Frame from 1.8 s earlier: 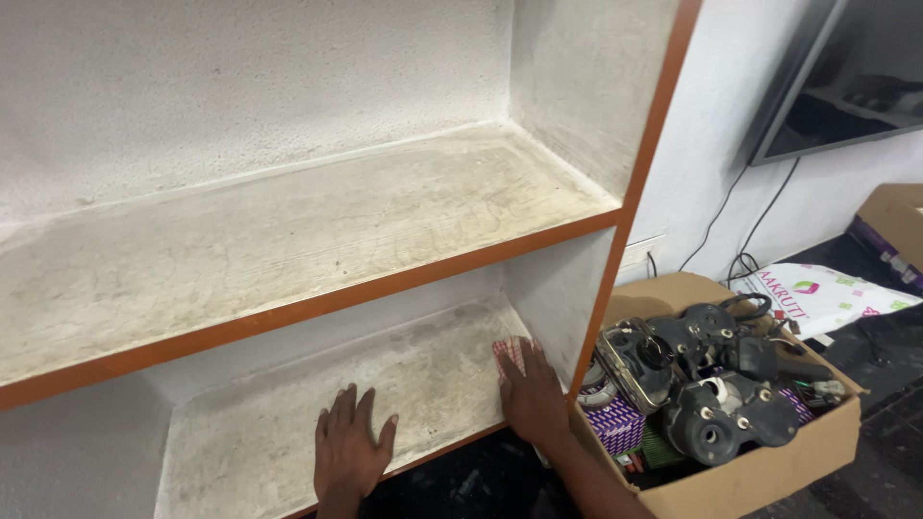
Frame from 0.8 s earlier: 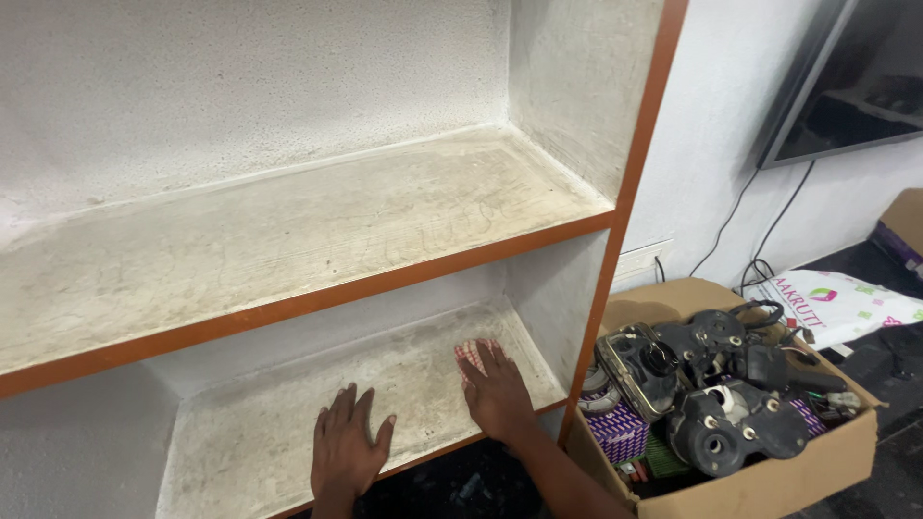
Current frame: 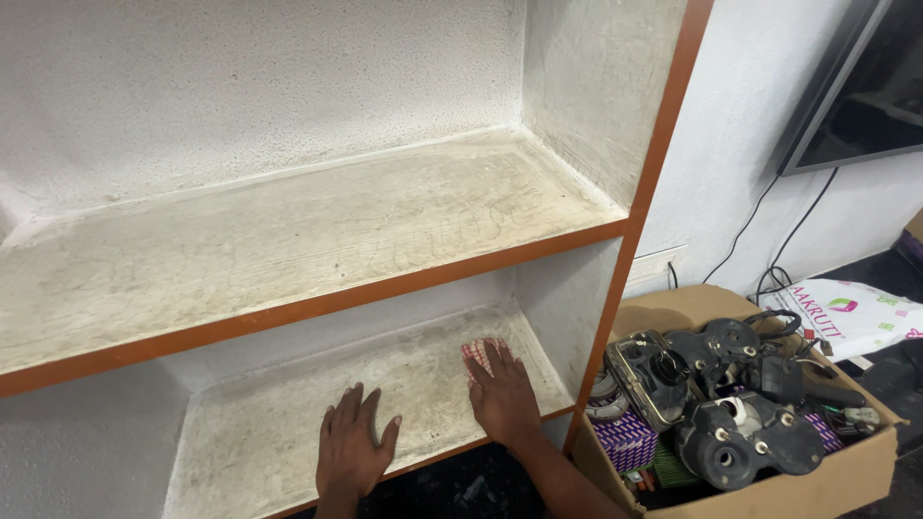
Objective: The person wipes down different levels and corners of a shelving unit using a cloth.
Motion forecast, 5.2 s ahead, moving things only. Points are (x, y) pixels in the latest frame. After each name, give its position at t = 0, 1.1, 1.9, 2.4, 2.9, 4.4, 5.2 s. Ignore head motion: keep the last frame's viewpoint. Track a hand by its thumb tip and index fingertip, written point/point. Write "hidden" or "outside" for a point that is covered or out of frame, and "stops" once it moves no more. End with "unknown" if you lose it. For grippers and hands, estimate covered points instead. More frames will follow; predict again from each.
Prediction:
red and white checkered cloth: (486, 358) (486, 356) (512, 344) (513, 342) (513, 344) (488, 355) (444, 376)
right hand: (473, 384)/(470, 356) (476, 382)/(471, 356) (502, 368)/(500, 341) (502, 368)/(500, 341) (502, 368)/(501, 344) (483, 383)/(476, 357) (444, 405)/(436, 379)

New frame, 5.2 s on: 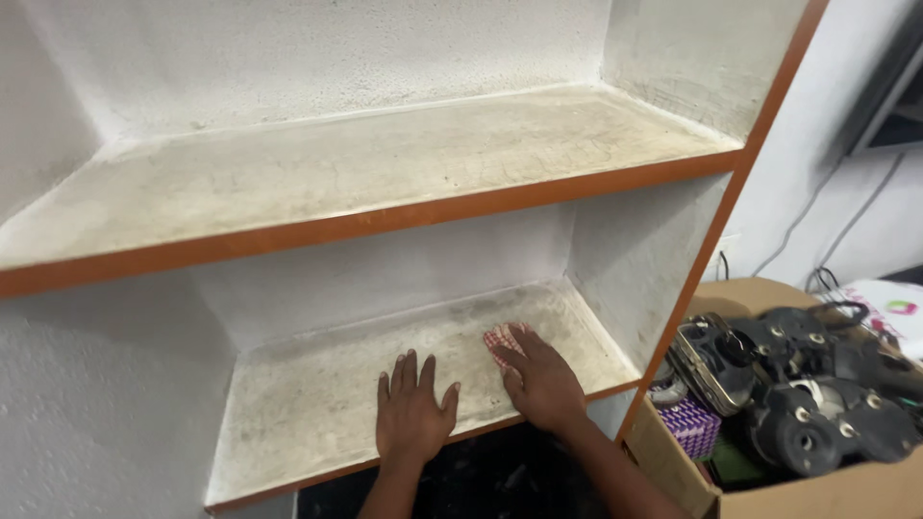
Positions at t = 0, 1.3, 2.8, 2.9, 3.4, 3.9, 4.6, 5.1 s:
red and white checkered cloth: (506, 343) (489, 361) (565, 342) (566, 341) (567, 341) (569, 339) (519, 357) (561, 321)
right hand: (507, 372)/(498, 347) (490, 382)/(481, 356) (564, 363)/(558, 338) (562, 361)/(556, 337) (566, 359)/(561, 337) (567, 361)/(562, 338) (519, 381)/(510, 356) (553, 340)/(545, 314)

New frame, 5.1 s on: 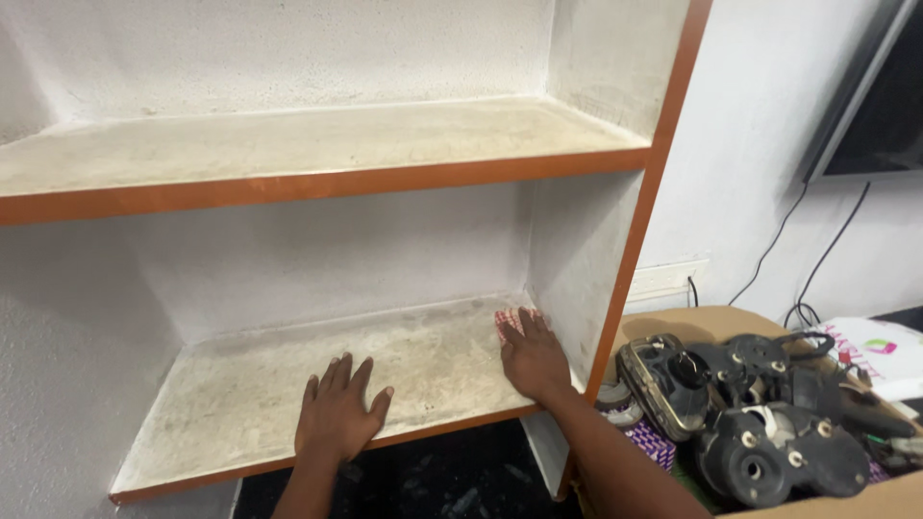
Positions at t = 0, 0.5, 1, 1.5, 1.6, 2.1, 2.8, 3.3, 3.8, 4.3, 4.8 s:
red and white checkered cloth: (516, 324) (500, 308) (479, 314) (479, 312) (480, 313) (479, 313) (480, 315) (480, 321) (491, 355) (519, 359) (614, 224)
right hand: (506, 344)/(501, 317) (487, 324)/(487, 299) (470, 336)/(465, 312) (472, 338)/(464, 310) (473, 339)/(464, 310) (474, 339)/(464, 310) (473, 341)/(465, 313) (475, 343)/(468, 317) (488, 380)/(486, 355) (529, 377)/(521, 355) (585, 268)/(581, 222)

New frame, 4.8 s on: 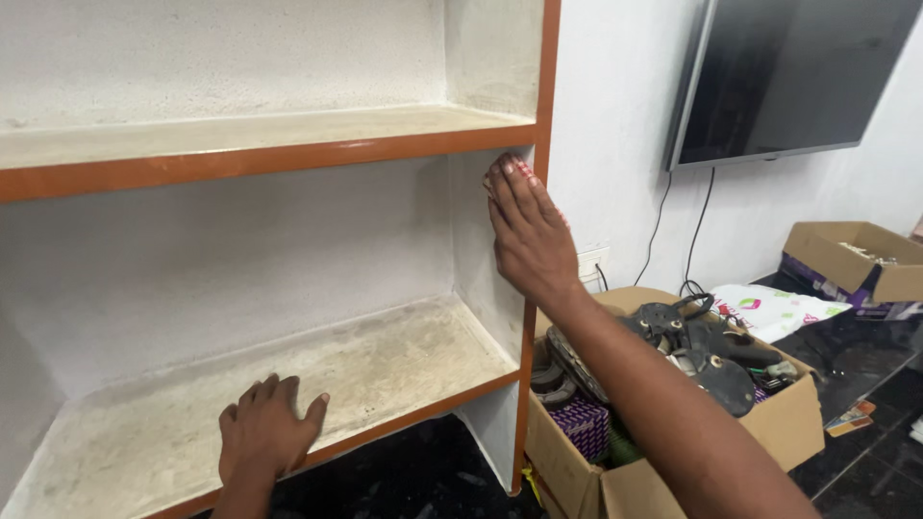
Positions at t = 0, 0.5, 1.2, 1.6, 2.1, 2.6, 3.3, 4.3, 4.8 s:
red and white checkered cloth: (516, 179) (489, 305) (464, 270) (479, 243) (470, 220) (477, 220) (503, 201) (483, 169) (465, 159)
left hand: (320, 400)/(289, 381) (321, 395)/(288, 376) (320, 395)/(286, 377) (320, 395)/(286, 377) (308, 394)/(283, 390) (431, 283)/(423, 279) (495, 190)/(487, 171) (485, 173)/(473, 154) (465, 156)/(468, 163)
right hand: (498, 225)/(486, 181) (467, 339)/(471, 319) (443, 297)/(447, 285) (462, 270)/(455, 239) (477, 241)/(479, 215) (491, 240)/(485, 209) (555, 168)/(534, 154) (553, 174)/(529, 194) (556, 170)/(534, 205)

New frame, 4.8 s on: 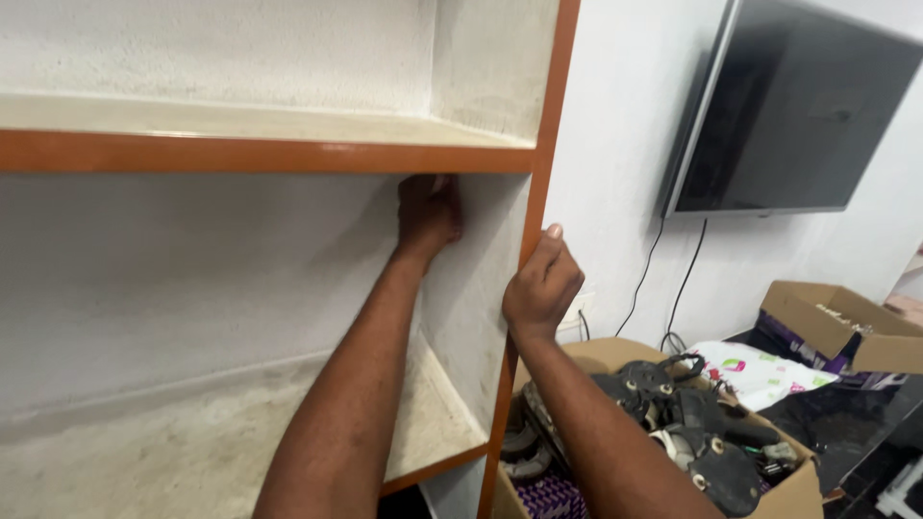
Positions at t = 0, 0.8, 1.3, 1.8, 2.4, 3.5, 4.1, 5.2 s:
red and white checkered cloth: (448, 202) (464, 231) (438, 241) (475, 287) (453, 244) (486, 293) (455, 363) (436, 347)
left hand: (448, 198)/(452, 206) (468, 236)/(453, 198) (435, 234)/(423, 210) (478, 316)/(468, 261) (456, 248)/(440, 208) (490, 320)/(482, 269) (462, 364)/(443, 338) (435, 332)/(434, 331)

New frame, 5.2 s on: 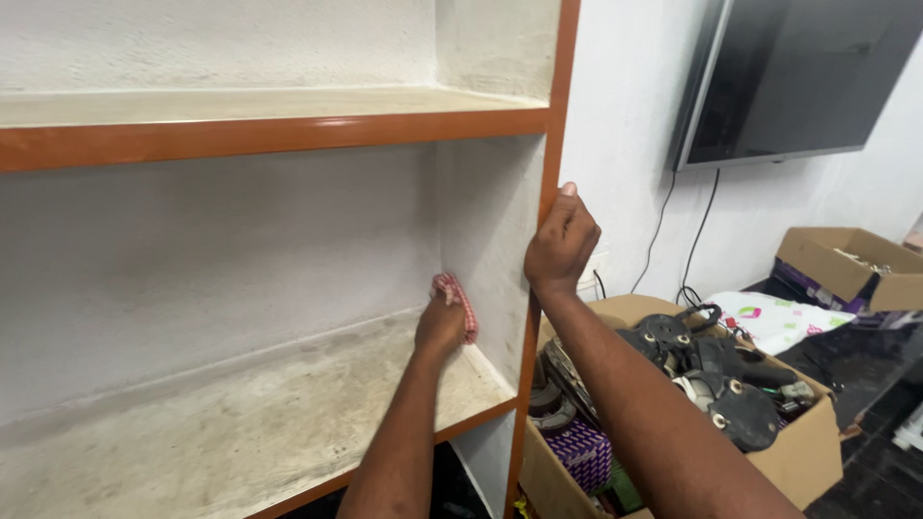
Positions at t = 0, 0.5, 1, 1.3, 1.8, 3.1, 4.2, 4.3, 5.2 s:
red and white checkered cloth: (457, 306) (503, 365) (534, 412) (432, 371) (430, 370) (362, 200) (374, 166) (344, 172) (392, 228)
left hand: (457, 291)/(454, 291) (499, 372)/(486, 357) (533, 418)/(513, 375) (432, 366)/(389, 342) (299, 410)/(266, 387) (287, 360)/(253, 312) stops
right hand: (570, 185)/(547, 226) (573, 189)/(551, 230) (575, 186)/(551, 224) (573, 187)/(549, 227) (546, 209)/(565, 195) (353, 220)/(335, 181) (364, 180)/(375, 139) (339, 183)/(337, 149) (396, 245)/(393, 213)

